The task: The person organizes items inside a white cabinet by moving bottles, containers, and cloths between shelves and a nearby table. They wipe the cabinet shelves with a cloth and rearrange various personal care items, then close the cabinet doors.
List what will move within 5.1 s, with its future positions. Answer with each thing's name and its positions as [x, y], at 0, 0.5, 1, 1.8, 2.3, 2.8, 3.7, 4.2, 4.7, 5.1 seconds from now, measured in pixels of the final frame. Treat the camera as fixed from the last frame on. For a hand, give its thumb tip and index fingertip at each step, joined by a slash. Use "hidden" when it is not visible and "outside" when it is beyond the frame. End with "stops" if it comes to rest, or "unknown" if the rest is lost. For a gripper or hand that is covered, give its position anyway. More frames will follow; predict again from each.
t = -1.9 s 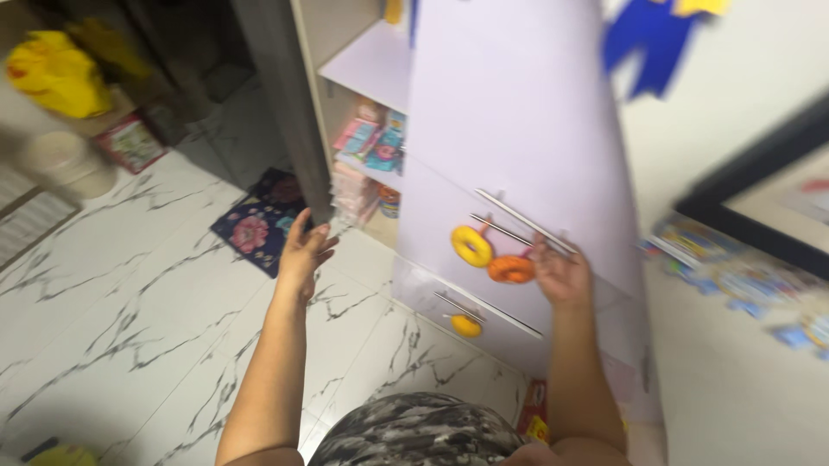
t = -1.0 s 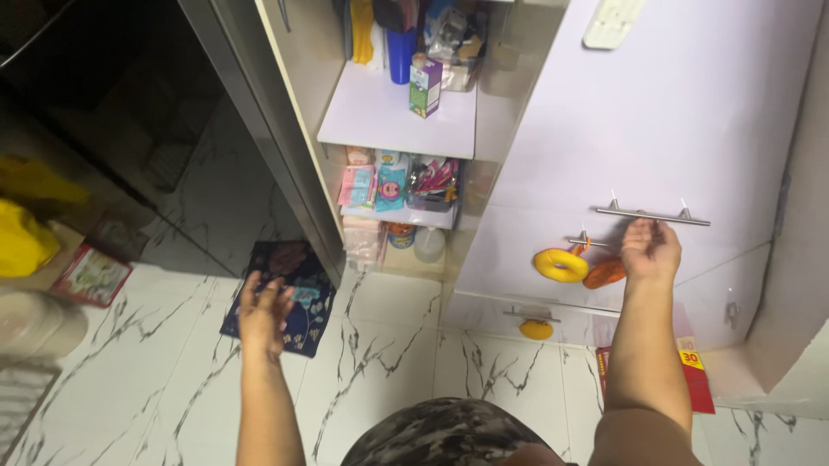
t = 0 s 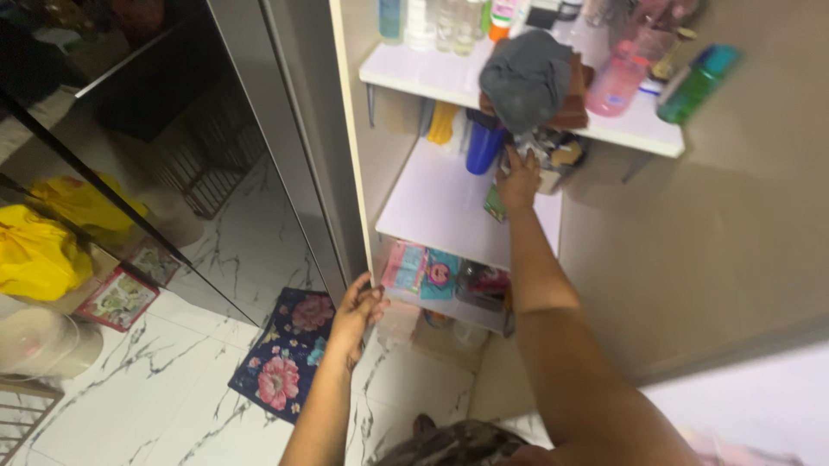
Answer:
white cabinet door with metal bar handle: [758, 395] [758, 395] [758, 395] [687, 268] [675, 299] [677, 303] [670, 295] [683, 280] [665, 232] [692, 222]
small round tin: [517, 193] [610, 298] outside outside outside hidden hidden hidden hidden hidden
left hand: [375, 295]/[368, 277] [433, 306]/[432, 284] [680, 412]/[696, 386] [717, 413]/[721, 399] [687, 431]/[699, 426] [684, 431]/[701, 427] [676, 429]/[694, 424] [713, 421]/[725, 413] [705, 364]/[719, 346] [721, 380]/[755, 344]
right hand: [501, 171]/[507, 149] [516, 207]/[527, 192] [706, 441]/[749, 435] outside [775, 364]/[792, 357] [799, 336]/[807, 328] [808, 262]/outside outside/[828, 390] [797, 412]/[803, 386] [734, 355]/[764, 350]

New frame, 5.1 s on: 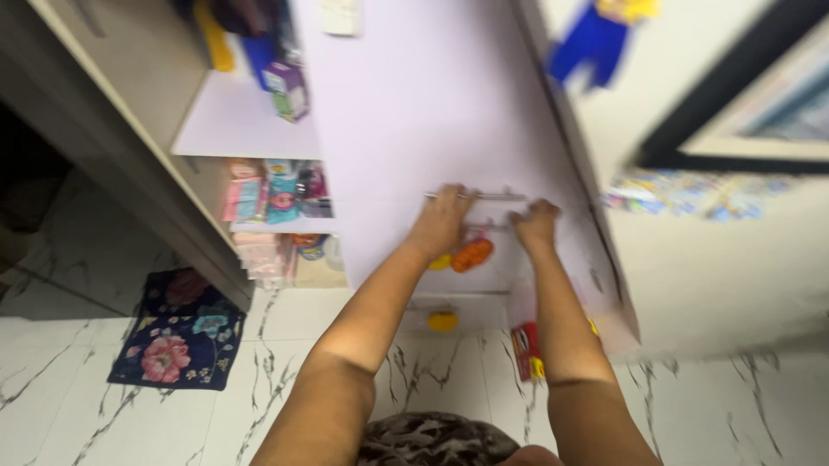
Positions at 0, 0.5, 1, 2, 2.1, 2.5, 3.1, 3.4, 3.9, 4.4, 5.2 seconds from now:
white cabinet door with metal bar handle: [434, 104] [533, 110] [533, 110] hidden hidden hidden hidden hidden hidden hidden hidden
purple and green carton: [288, 92] [288, 92] [288, 92] [222, 122] [222, 119] [219, 117] [221, 121] [217, 128] [301, 236] outside outside
blue cup holding hairbrushes: [260, 58] [260, 58] [260, 58] [260, 58] [260, 58] [260, 58] [252, 84] [256, 117] [291, 268] outside outside
left hand: [462, 228]/[474, 190] [255, 301]/[256, 281] [194, 264]/[197, 248] [245, 148]/[231, 127] [244, 146]/[230, 126] [241, 146]/[224, 127] [245, 150]/[227, 131] [239, 155]/[226, 134] [297, 261]/[308, 231] outside outside
right hand: [511, 217]/[532, 207] [451, 291]/[459, 290] [280, 140]/[297, 113] [280, 99]/[291, 67] [305, 83]/[317, 52] [318, 88]/[330, 60] [278, 94]/[295, 63] [283, 144]/[293, 134] [308, 300]/[318, 293] outside outside

